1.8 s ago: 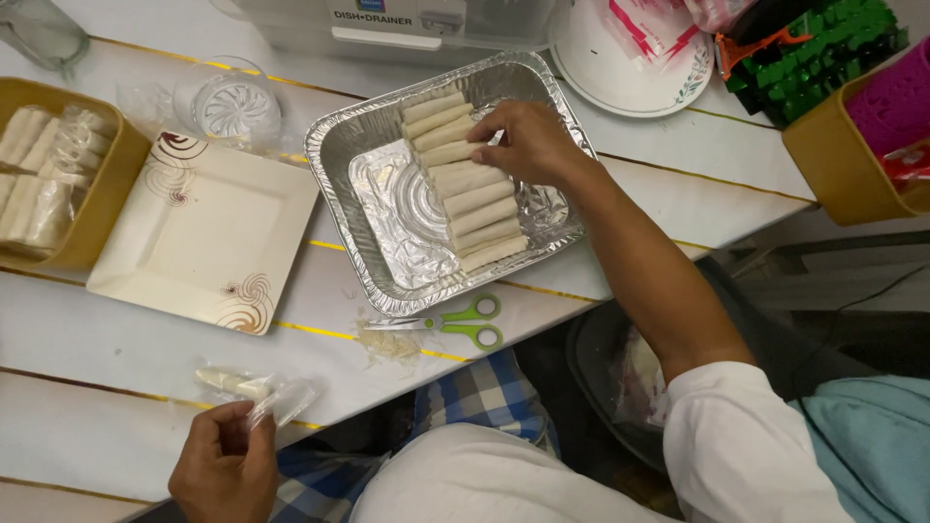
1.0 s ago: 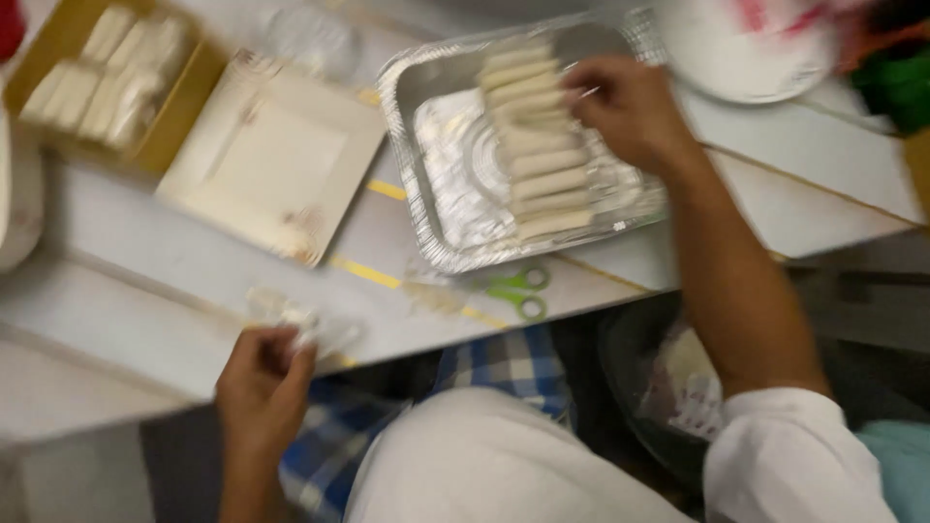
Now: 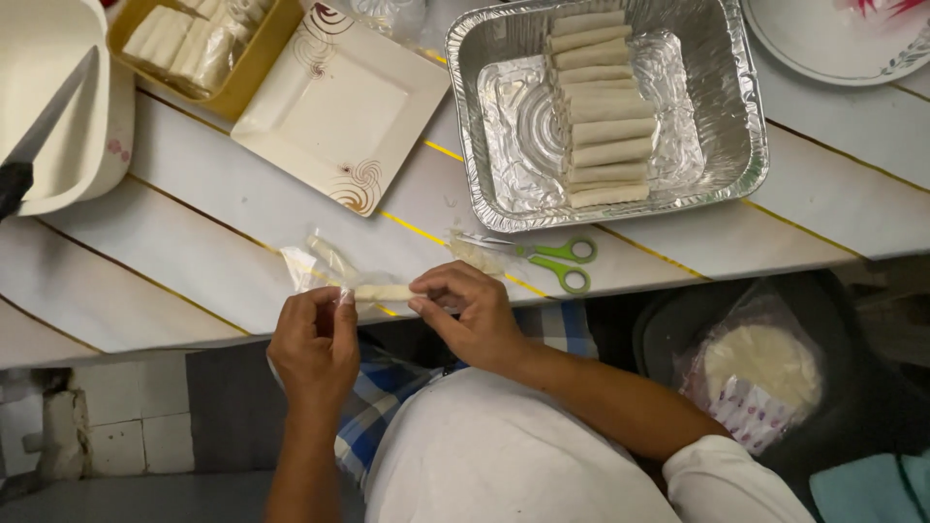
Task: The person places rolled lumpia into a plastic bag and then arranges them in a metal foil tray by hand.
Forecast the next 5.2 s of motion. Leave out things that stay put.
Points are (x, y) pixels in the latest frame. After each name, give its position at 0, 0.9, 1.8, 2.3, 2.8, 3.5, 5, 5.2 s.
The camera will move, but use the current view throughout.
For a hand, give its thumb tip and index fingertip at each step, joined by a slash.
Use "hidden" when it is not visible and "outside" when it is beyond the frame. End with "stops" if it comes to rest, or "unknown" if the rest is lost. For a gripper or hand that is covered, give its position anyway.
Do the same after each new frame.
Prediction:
clear plastic bag: (328, 270) (346, 289) (356, 303) (346, 306) (340, 313) (334, 311) (317, 310) (325, 307)
rolled lumpia: (385, 293) (383, 305) (380, 309) (360, 311) (350, 317) (334, 317) (320, 310) (317, 309)
left hand: (344, 293)/(339, 294) (380, 319)/(373, 318) (390, 327)/(382, 330) (386, 331)/(380, 333) (389, 349)/(387, 352) (377, 349)/(376, 350) (372, 346)/(363, 348) (370, 341)/(361, 343)
right hand: (415, 302)/(414, 285) (401, 312)/(404, 295) (402, 324)/(414, 311) (397, 328)/(385, 311) (400, 337)/(390, 321) (389, 324)/(369, 307) (376, 312)/(375, 303) (371, 303)/(376, 301)

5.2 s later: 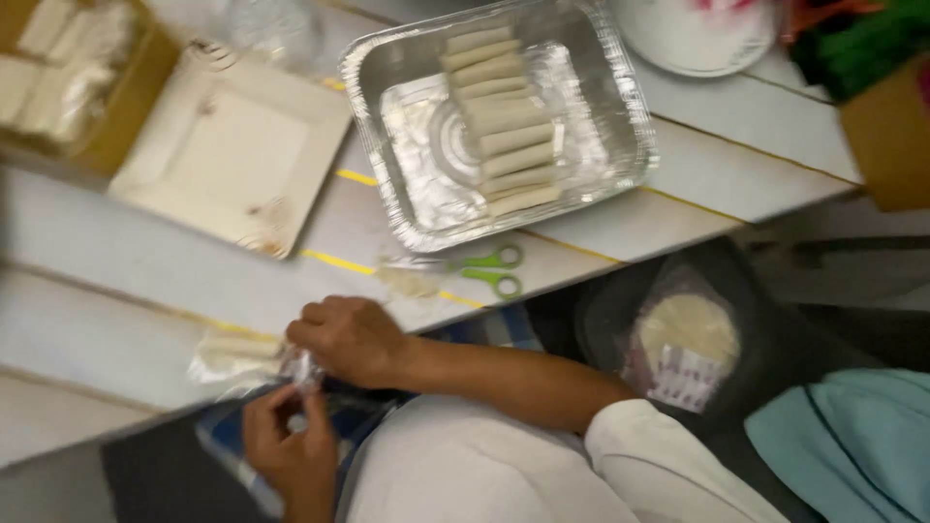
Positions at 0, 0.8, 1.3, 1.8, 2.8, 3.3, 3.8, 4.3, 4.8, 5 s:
clear plastic bag: (250, 359) (260, 345) (263, 345) (262, 345) (261, 345) (250, 348) (243, 357) stops
rolled lumpia: (523, 200) (523, 200) (523, 200) (522, 201) (526, 193) (444, 295) (338, 355) (310, 360) (280, 363) (276, 372)
left hand: (307, 385)/(298, 389) (307, 354)/(297, 365) (310, 353)/(300, 360) (307, 353)/(299, 362) (305, 350)/(290, 358) (288, 361)/(282, 363) (280, 375)/(269, 380) (286, 379)/(280, 386) stops
right hand: (302, 345)/(307, 341) (526, 227)/(536, 192) (533, 216)/(546, 181) (531, 210)/(545, 191) (541, 197)/(539, 178) (460, 306)/(460, 280) (353, 365)/(349, 340) (323, 369)/(321, 348) (301, 367)/(305, 349) (306, 383)/(294, 361)

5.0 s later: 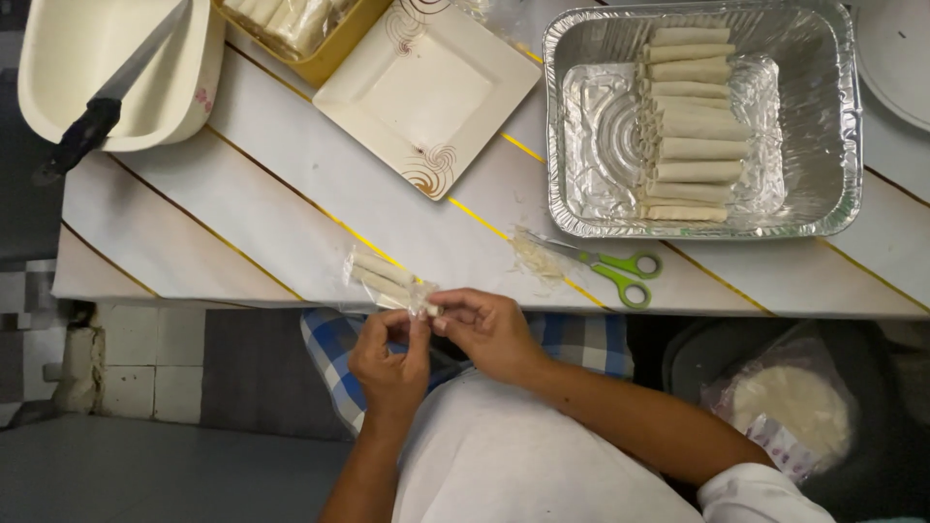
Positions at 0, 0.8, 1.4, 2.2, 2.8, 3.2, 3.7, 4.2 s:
clear plastic bag: (387, 282) (376, 289) (373, 296) (367, 293) (367, 260) (382, 259) stops
rolled lumpia: (404, 302) (380, 309) (370, 309) (355, 304) (355, 269) (370, 269) stops
left hand: (420, 309)/(413, 318) (418, 324)/(410, 335) (406, 334)/(400, 348) (392, 326)/(385, 332) (396, 293)/(382, 302) (416, 286)/(407, 283) (419, 289)/(409, 295) (417, 291)/(408, 294)
right hand: (431, 321)/(425, 299) (423, 322)/(410, 312) (413, 328)/(401, 303) (401, 304)/(399, 295) (426, 273)/(415, 265) (451, 272)/(440, 270) (595, 273)/(605, 259) (824, 188)/(849, 162)

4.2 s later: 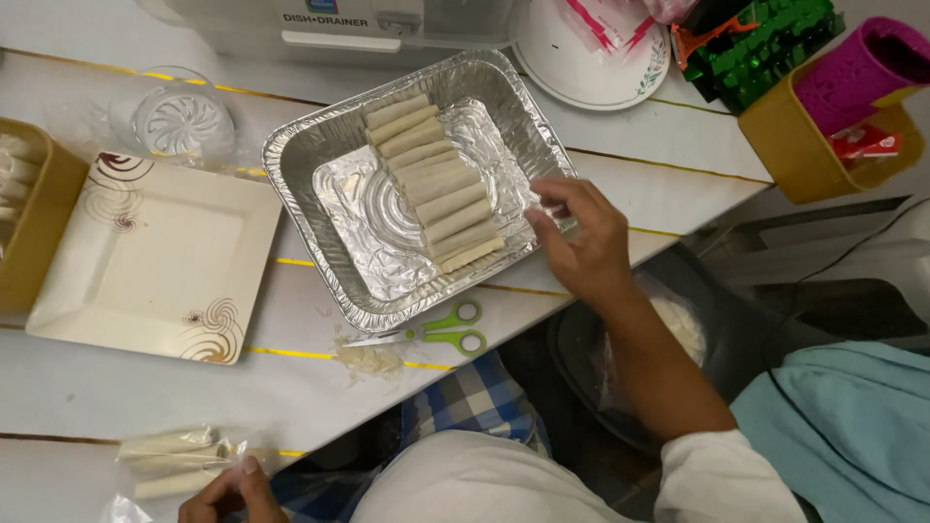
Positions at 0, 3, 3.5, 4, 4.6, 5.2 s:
clear plastic bag: (186, 466) hidden (187, 461) (188, 460) (177, 460) (157, 485)
rolled lumpia: (174, 485) hidden (174, 481) (175, 480) (172, 476) (150, 502)
rolled lumpia: (397, 110) (397, 110) (397, 111) (394, 116) (395, 108) (306, 443)
right hand: (529, 212)/(532, 186) (437, 100)/(425, 90) (416, 113)/(420, 100) (410, 123)/(415, 106) (407, 108)/(408, 102) (319, 445)/(323, 428)

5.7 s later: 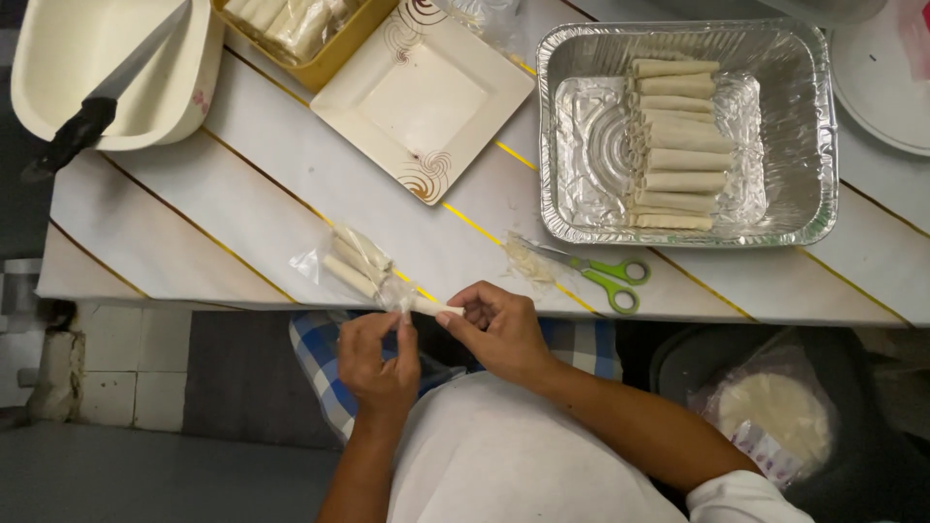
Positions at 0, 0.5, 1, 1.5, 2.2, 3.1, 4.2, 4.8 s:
clear plastic bag: (359, 269) (363, 268) (374, 265) (370, 269) (357, 280) (351, 283) (345, 281) (344, 280)
rolled lumpia: (429, 307) (436, 301) (434, 310) (396, 303) (370, 300) hidden hidden hidden
left hand: (403, 312)/(398, 315) (391, 303)/(393, 302) (383, 301)/(385, 297) (401, 317)/(399, 313) (401, 325)/(396, 327) (391, 341)/(386, 343) (367, 331)/(366, 338) (357, 337)/(362, 340)
right hand: (444, 317)/(451, 307) (450, 310)/(459, 302) (448, 321)/(455, 313) (413, 313)/(420, 305) (407, 329)/(398, 298) (366, 324)/(367, 280) (356, 304)/(363, 297) (349, 316)/(363, 291)

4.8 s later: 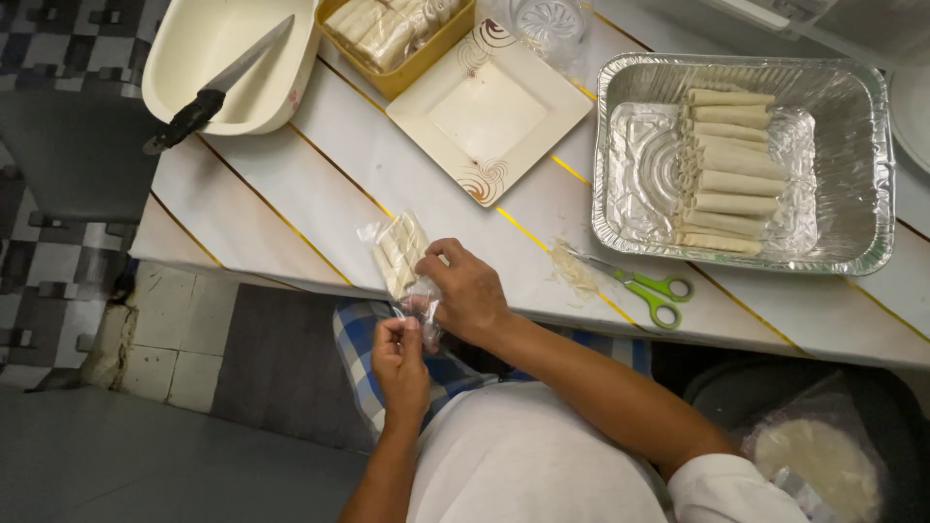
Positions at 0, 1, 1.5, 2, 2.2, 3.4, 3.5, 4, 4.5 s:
clear plastic bag: (404, 264) (406, 266) (417, 260) (417, 257) (420, 255) (429, 259) stops
left hand: (408, 320)/(411, 325) (410, 319)/(418, 329) (446, 319)/(426, 312) (423, 297)/(420, 296) (422, 291)/(421, 291) (445, 274)/(439, 278) (443, 275)/(436, 274) (451, 277)/(444, 274) (451, 273)/(443, 273)
right hand: (407, 296)/(422, 274) (432, 282)/(438, 272) (479, 273)/(471, 268) (463, 287)/(460, 280) (459, 273)/(457, 271) (513, 296)/(516, 278) (523, 302)/(526, 284) (613, 344)/(615, 324) (882, 128)/(889, 111)

